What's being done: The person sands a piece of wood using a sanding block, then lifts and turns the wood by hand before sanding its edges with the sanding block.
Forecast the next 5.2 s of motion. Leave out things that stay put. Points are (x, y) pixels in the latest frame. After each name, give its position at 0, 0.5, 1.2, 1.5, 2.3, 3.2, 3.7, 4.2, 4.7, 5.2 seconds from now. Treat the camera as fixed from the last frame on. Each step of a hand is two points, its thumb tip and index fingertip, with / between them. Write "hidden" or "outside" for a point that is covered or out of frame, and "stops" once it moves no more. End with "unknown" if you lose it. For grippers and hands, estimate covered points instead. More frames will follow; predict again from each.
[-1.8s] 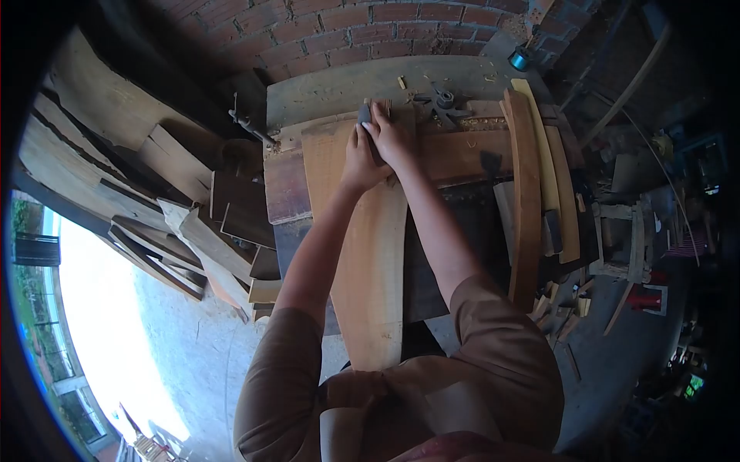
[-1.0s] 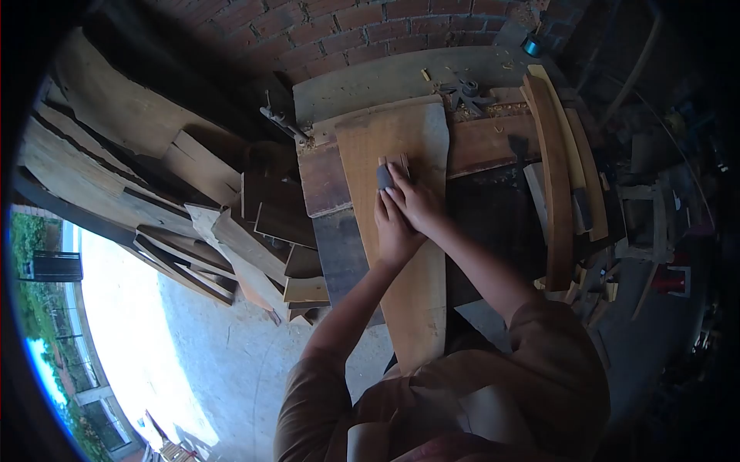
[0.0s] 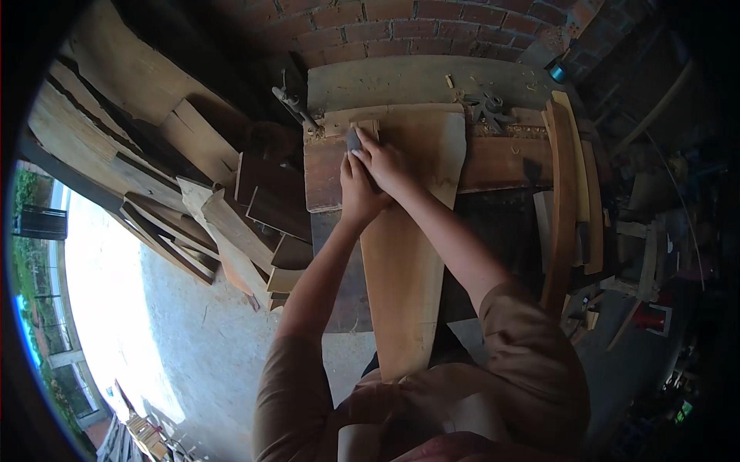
wooden sanding block with grey sandpaper: (364, 148) (382, 302) (379, 136) (406, 294) (408, 232) (421, 201) (429, 204) (442, 173) (444, 225) (452, 162)
left hand: (393, 187)/(348, 149) (415, 341)/(367, 313) (396, 176)/(358, 142) (431, 329)/(389, 300) (436, 268)/(390, 236) (440, 240)/(402, 199) (443, 243)/(411, 202) (446, 212)/(422, 168) (456, 262)/(429, 220) (461, 202)/(434, 158)
right hand: (355, 151)/(357, 127) (378, 317)/(381, 289) (374, 140)/(379, 119) (405, 303)/(410, 276) (413, 236)/(411, 213) (422, 200)/(423, 176) (433, 204)/(433, 183) (444, 175)/(446, 153) (450, 226)/(452, 201) (453, 162)/(455, 142)

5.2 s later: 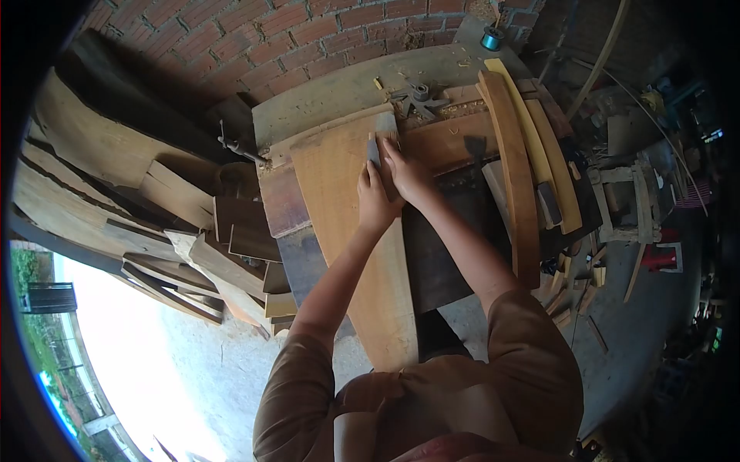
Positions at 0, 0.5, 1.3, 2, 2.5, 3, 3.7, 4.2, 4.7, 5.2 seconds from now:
wooden sanding block with grey sandpaper: (385, 161) (390, 210) (393, 294) (359, 165) (368, 254) (346, 166) (330, 195) (353, 270) (302, 167) (353, 300)
left hand: (404, 196)/(367, 162) (414, 246)/(373, 213) (418, 322)/(380, 302) (393, 196)/(345, 168) (408, 289)/(357, 262) (367, 204)/(335, 178) (365, 215)/(313, 182) (391, 291)/(337, 262) (327, 186)/(282, 155) (391, 320)/(340, 297)
right hand: (385, 161)/(385, 142) (393, 212)/(389, 186) (394, 298)/(392, 271) (357, 160)/(356, 141) (373, 255)/(368, 230) (345, 165)/(346, 145) (331, 187)/(324, 169) (357, 270)/(348, 246) (300, 158)/(295, 143) (359, 304)/(347, 282)

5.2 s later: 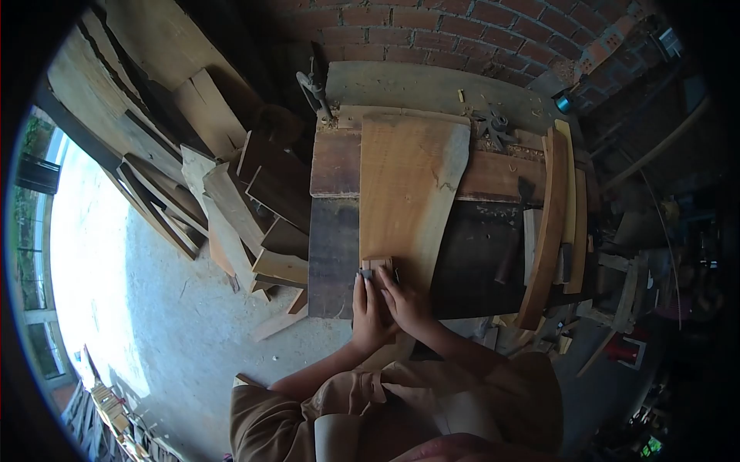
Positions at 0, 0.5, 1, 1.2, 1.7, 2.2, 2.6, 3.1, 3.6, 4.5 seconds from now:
wooden sanding block with grey sandpaper: (377, 288) (379, 120) (398, 291) (403, 212) (401, 232) (412, 161) (411, 236) (423, 171) (414, 274) (424, 272)
left hand: (405, 318)/(366, 280) (398, 147)/(365, 101) (419, 327)/(384, 286) (422, 247)/(388, 194) (424, 264)/(388, 220) (436, 190)/(398, 144) (433, 270)/(398, 223) (440, 203)/(413, 152) (432, 308)/(404, 266) (435, 307)/(412, 262)
right hand: (382, 293)/(380, 268) (383, 110)/(384, 97) (401, 303)/(405, 278) (404, 209)/(407, 186) (405, 234)/(404, 210) (411, 156)/(410, 138) (412, 240)/(415, 214) (422, 166)/(423, 148) (420, 279)/(423, 253) (430, 279)/(438, 256)

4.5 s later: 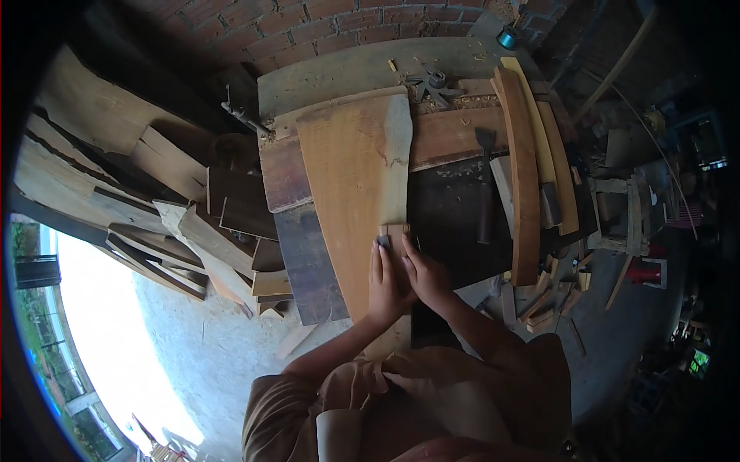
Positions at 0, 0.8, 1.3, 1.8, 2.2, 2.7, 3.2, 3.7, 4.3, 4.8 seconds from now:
wooden sanding block with grey sandpaper: (395, 255) (394, 168) (402, 288) (399, 300) (397, 294) (400, 319) (403, 313) (413, 151) (413, 164) (400, 327)
left hand: (419, 287)/(379, 249) (411, 201)/(377, 155) (416, 316)/(388, 278) (347, 344)/(351, 338) (362, 348)/(363, 338) (350, 277)/(330, 260) (363, 215)/(345, 190) stops
right hand: (403, 261)/(404, 235) (400, 170)/(401, 147) (403, 286)/(407, 260) (393, 306)/(412, 277) (377, 313)/(399, 281) (390, 343)/(400, 313) (391, 329)/(398, 306) (398, 170)/(409, 139) (399, 183)/(414, 150) (388, 344)/(396, 321)

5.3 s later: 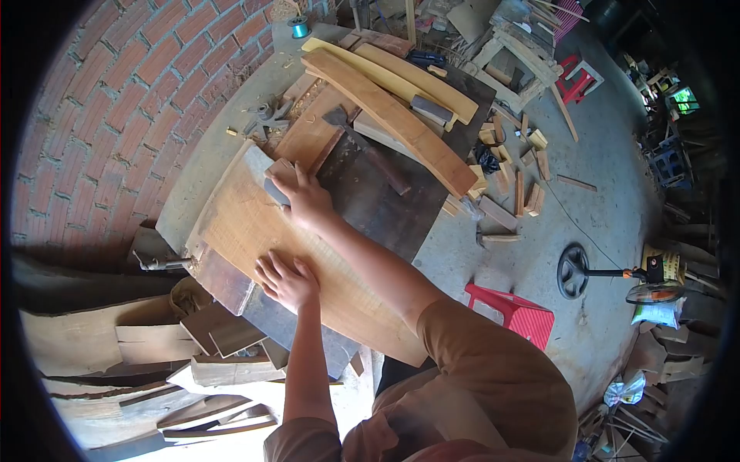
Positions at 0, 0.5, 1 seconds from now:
wooden sanding block with grey sandpaper: (286, 185) (429, 317) (310, 216)
right hand: (287, 209)/(275, 176) (434, 336)/(427, 311) (316, 234)/(302, 203)

